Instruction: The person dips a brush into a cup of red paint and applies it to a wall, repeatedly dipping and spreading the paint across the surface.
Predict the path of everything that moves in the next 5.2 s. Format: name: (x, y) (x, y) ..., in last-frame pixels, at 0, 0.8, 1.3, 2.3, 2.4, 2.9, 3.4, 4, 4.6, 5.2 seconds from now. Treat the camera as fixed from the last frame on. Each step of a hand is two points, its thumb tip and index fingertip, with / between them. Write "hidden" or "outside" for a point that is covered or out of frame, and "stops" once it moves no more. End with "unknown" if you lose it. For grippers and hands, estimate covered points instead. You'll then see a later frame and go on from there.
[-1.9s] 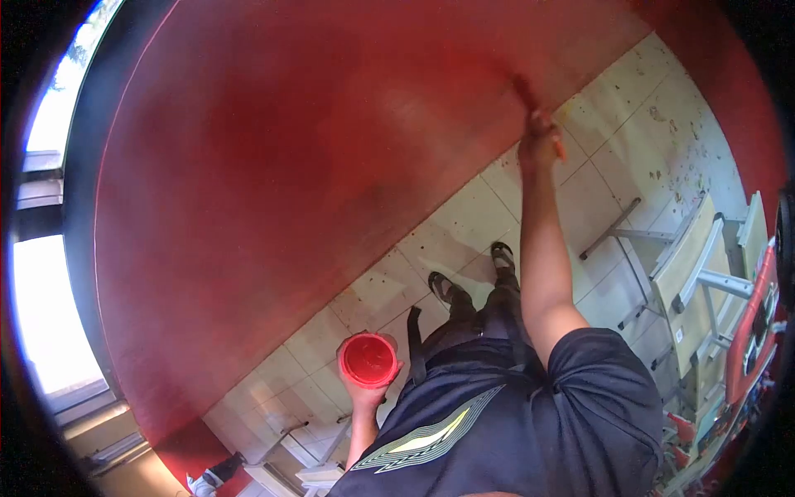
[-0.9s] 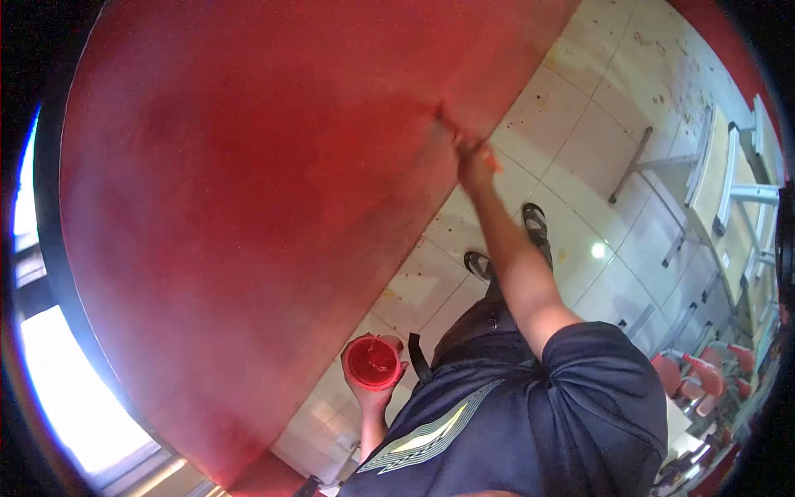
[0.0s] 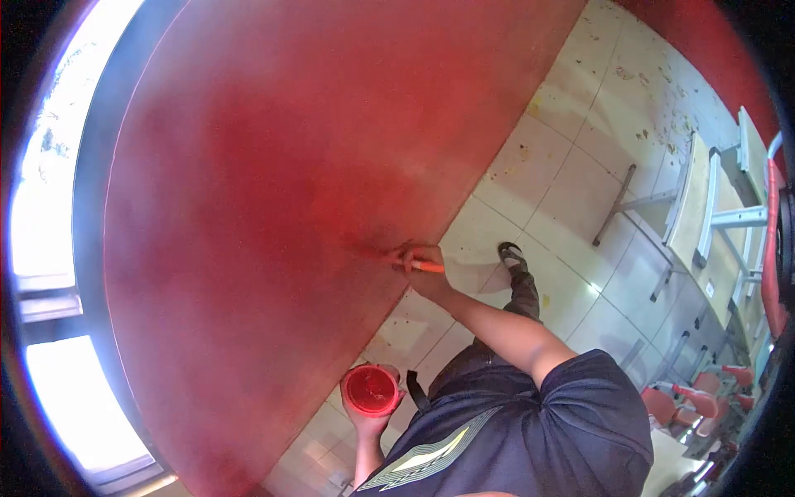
red plastic paint cup: (371, 389) (439, 337) (444, 339) (403, 363) (405, 370) (404, 363) (401, 371) (382, 396) (342, 431) (327, 446)
paintbrush with orange handle: (400, 260) (433, 188) (453, 166) (429, 159) (504, 68) (423, 174) (431, 201) (455, 109) (475, 126) (362, 254)
left hand: (407, 396)/(365, 371) (482, 338)/(422, 317) (488, 335)/(426, 319) (444, 350)/(377, 346) (445, 356)/(378, 354) (446, 349)/(377, 347) (441, 356)/(375, 354) (422, 382)/(361, 380) (368, 426)/(327, 417) (353, 443)/(313, 434)
right hand: (410, 244)/(411, 247) (439, 177)/(451, 188) (445, 145)/(453, 152) (428, 176)/(423, 176) (479, 70)/(485, 62) (420, 179)/(421, 182) (421, 192)/(425, 195) (453, 110)/(448, 104) (448, 123)/(448, 118) (360, 258)/(355, 255)

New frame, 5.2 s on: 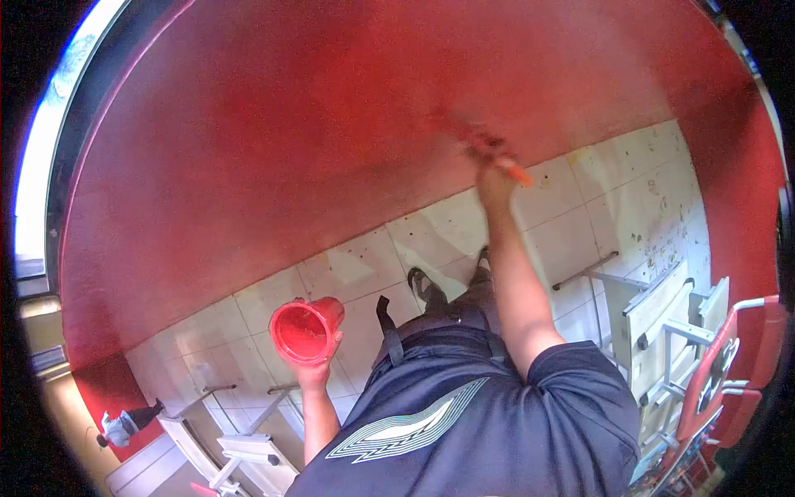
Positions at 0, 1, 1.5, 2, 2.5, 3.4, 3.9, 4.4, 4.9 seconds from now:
red plastic paint cup: (304, 331) (311, 335) (308, 337) (300, 337) (307, 330) (425, 268) (479, 272) (459, 280) (322, 313)
paintbrush with orange handle: (482, 147) (518, 130) (568, 126) (343, 182) (515, 127) (535, 135) (613, 98) (603, 109) (428, 195)
left hand: (344, 337)/(291, 308) (351, 342)/(298, 313) (347, 342)/(294, 314) (344, 340)/(289, 314) (344, 331)/(290, 309) (457, 266)/(408, 241) (513, 266)/(456, 246) (503, 273)/(432, 249) (368, 320)/(313, 288)
right hand: (477, 149)/(473, 144) (517, 134)/(532, 128) (548, 123)/(554, 119) (344, 194)/(347, 201) (485, 120)/(489, 117) (561, 104)/(559, 102) (601, 94)/(603, 86) (593, 96)/(595, 101) (438, 189)/(433, 189)

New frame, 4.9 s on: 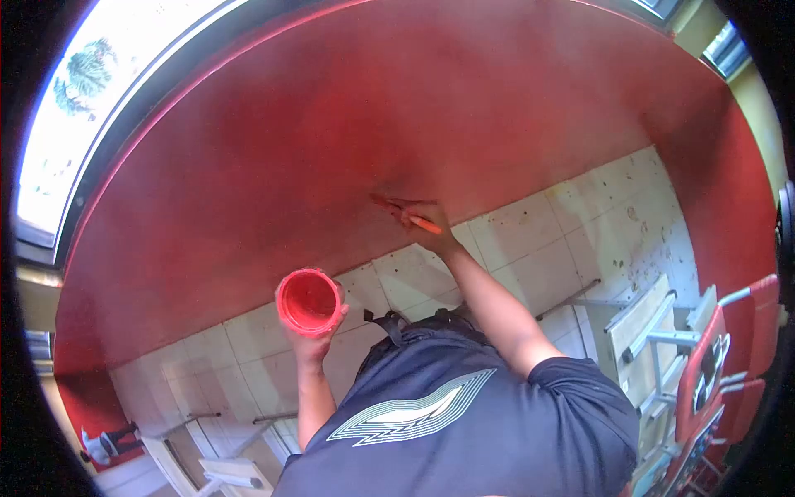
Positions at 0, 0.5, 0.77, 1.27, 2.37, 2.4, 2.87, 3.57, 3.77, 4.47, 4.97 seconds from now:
red plastic paint cup: (311, 302) (286, 329) (275, 336) (265, 351) (368, 321) (374, 320) (496, 310) (530, 308) (521, 314) (348, 344) (160, 435)
paintbrush with orange handle: (404, 214) (501, 154) (350, 220) (431, 170) (428, 292) (434, 292) (528, 310) (541, 319) (535, 316) (426, 388) (218, 474)
left hand: (349, 309)/(305, 281) (324, 337)/(277, 305) (313, 345)/(268, 313) (296, 353)/(258, 332) (405, 334)/(363, 289) (409, 333)/(368, 289) (511, 321)/(499, 280) (545, 316)/(532, 284) (538, 320)/(520, 290) (389, 341)/(325, 325) (180, 421)/(125, 426)
right hand: (413, 209)/(408, 210) (458, 164)/(460, 155) (347, 207)/(347, 210) (423, 159)/(428, 160) (449, 287)/(445, 280) (452, 289)/(449, 282) (532, 321)/(525, 310) (547, 325)/(539, 320) (544, 323)/(537, 319) (434, 404)/(445, 403) (235, 492)/outside

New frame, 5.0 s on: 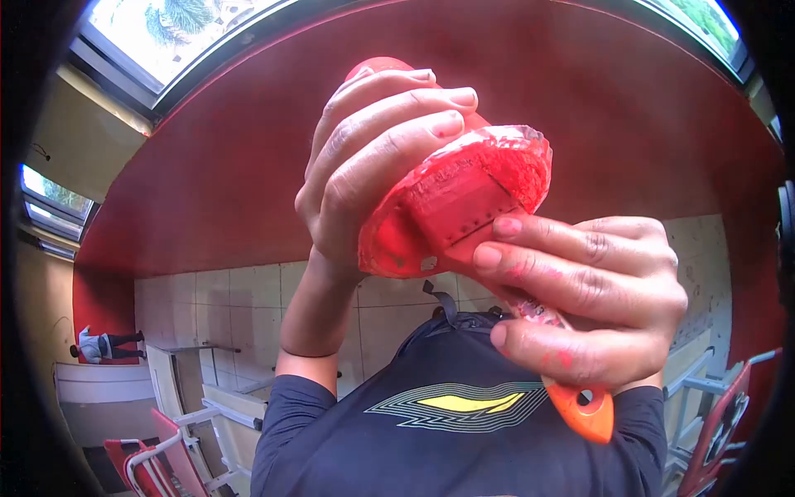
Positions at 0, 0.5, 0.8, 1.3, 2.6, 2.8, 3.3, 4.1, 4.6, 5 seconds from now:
red plastic paint cup: (441, 186) (395, 184) (406, 175) (425, 188) (397, 202) (393, 212) (396, 212) (493, 238) (535, 275) (547, 262)
paintbrush with orange handle: (503, 271) (447, 212) (461, 152) (490, 156) (435, 228) (424, 228) (435, 236) (541, 238) (562, 284) (579, 265)
left hand: (484, 180)/(446, 115) (448, 199)/(381, 114) (446, 192)/(386, 116) (458, 199)/(414, 140) (419, 179)/(354, 152) (412, 181)/(369, 156) (406, 177)/(364, 161) (510, 257)/(493, 206) (546, 298)/(539, 250) (561, 282)/(552, 241)
right hand: (504, 313)/(512, 326) (433, 211)/(426, 200) (453, 175)/(438, 154) (511, 136)/(509, 121) (409, 242)/(445, 212) (408, 237)/(434, 213) (413, 246)/(439, 217) (558, 226)/(549, 229) (573, 284)/(568, 277) (591, 266)/(579, 251)

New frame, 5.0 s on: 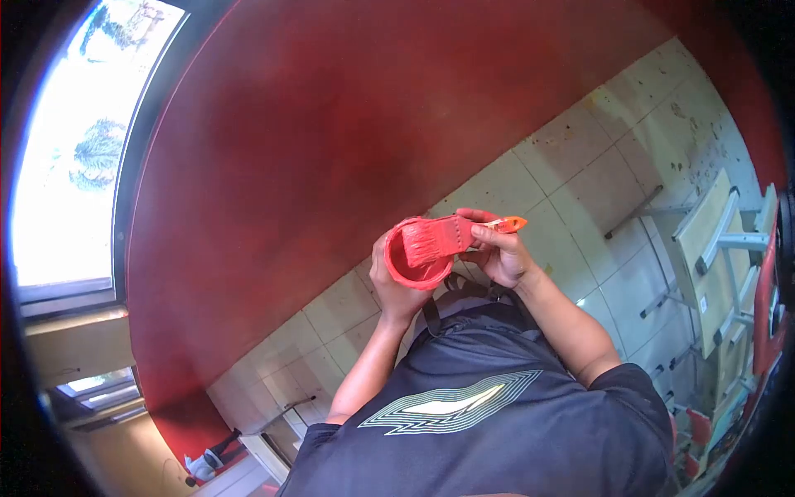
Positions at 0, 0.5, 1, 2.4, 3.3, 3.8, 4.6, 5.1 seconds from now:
red plastic paint cup: (417, 253) (391, 272) (353, 274) (377, 303) (374, 301) (370, 311) (355, 318) (354, 322)
paintbrush with orange handle: (462, 232) (431, 250) (403, 208) (419, 145) (334, 201) (421, 105) (315, 217) (424, 73)
left hand: (449, 262)/(412, 229) (415, 278)/(385, 248) (372, 287)/(351, 255) (391, 313)/(379, 286) (389, 310)/(377, 283) (385, 321)/(371, 292) (370, 325)/(354, 298) (368, 330)/(353, 302)
right hand: (475, 228)/(459, 214) (441, 247)/(430, 234) (411, 216)/(407, 202) (434, 129)/(432, 128) (340, 222)/(328, 204) (429, 93)/(430, 94) (314, 212)/(307, 199) (419, 73)/(422, 68)

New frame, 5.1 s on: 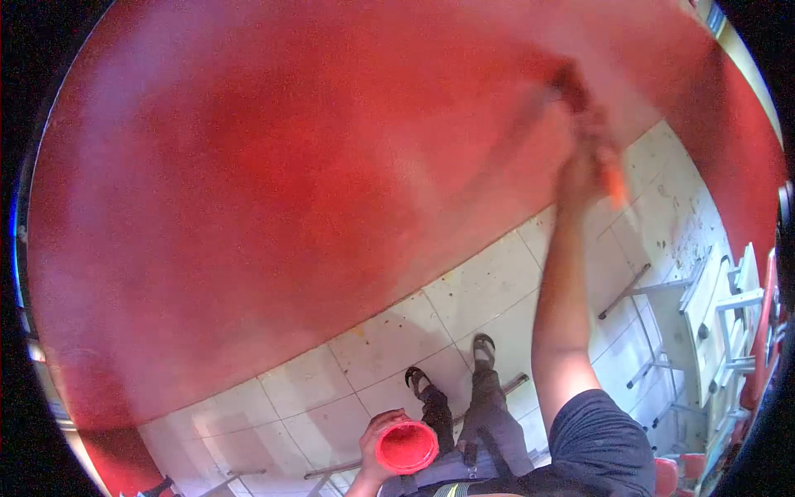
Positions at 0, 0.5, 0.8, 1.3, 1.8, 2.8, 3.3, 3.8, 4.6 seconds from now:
red plastic paint cup: (405, 446) (409, 441) (413, 442) (433, 438) (445, 429) (433, 433) (416, 445) (405, 456) (398, 455)
paintbrush with orange handle: (594, 130) (621, 139) (420, 287) (661, 86) (682, 60) (536, 185) (647, 112) (581, 159) (570, 181)
left hand: (427, 455)/(404, 421) (428, 442)/(406, 418) (429, 448)/(405, 414) (450, 441)/(427, 412) (468, 440)/(445, 403) (452, 439)/(429, 406) (431, 438)/(412, 416) (419, 448)/(400, 431) (420, 457)/(392, 431)
right hand: (588, 128)/(591, 124) (613, 151)/(611, 146) (363, 272)/(343, 260) (671, 89)/(672, 86) (667, 43)/(662, 44) (570, 111)/(569, 109) (637, 108)/(638, 103) (585, 161)/(576, 149) (560, 188)/(564, 185)

